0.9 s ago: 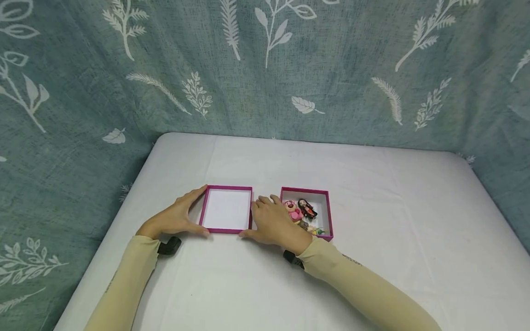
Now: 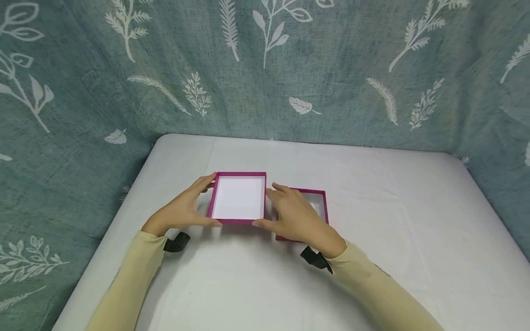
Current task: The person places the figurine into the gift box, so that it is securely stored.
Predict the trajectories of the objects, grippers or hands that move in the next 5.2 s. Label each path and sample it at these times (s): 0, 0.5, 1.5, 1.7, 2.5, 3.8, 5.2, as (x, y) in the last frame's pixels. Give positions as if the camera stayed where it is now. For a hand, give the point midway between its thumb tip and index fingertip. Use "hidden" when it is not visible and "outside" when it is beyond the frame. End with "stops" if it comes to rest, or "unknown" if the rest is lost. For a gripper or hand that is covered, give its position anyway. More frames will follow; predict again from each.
magenta gift box lid with white interior: (238, 198) (272, 184) (294, 189) (294, 190) (296, 174) (299, 176) (300, 186)
left hand: (228, 197) (259, 184) (276, 190) (275, 191) (276, 182) (280, 182) (285, 190)
right hand: (265, 207) (299, 196) (322, 199) (322, 199) (325, 181) (333, 179) (318, 192)

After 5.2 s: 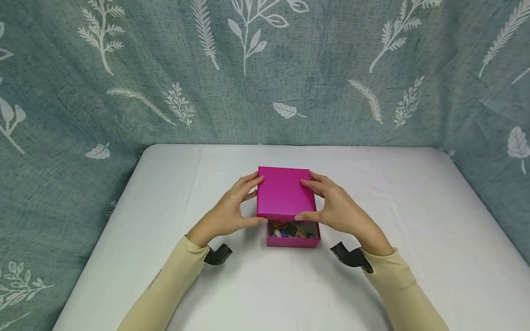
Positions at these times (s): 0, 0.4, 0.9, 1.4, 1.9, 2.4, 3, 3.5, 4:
magenta gift box lid with white interior: (286, 192) (285, 200) (287, 207) (289, 214) (294, 213) (293, 216) stops
left hand: (271, 196) (270, 203) (273, 211) (276, 219) (280, 218) stops
right hand: (304, 197) (303, 201) (306, 208) (308, 213) (313, 211) (311, 214) stops

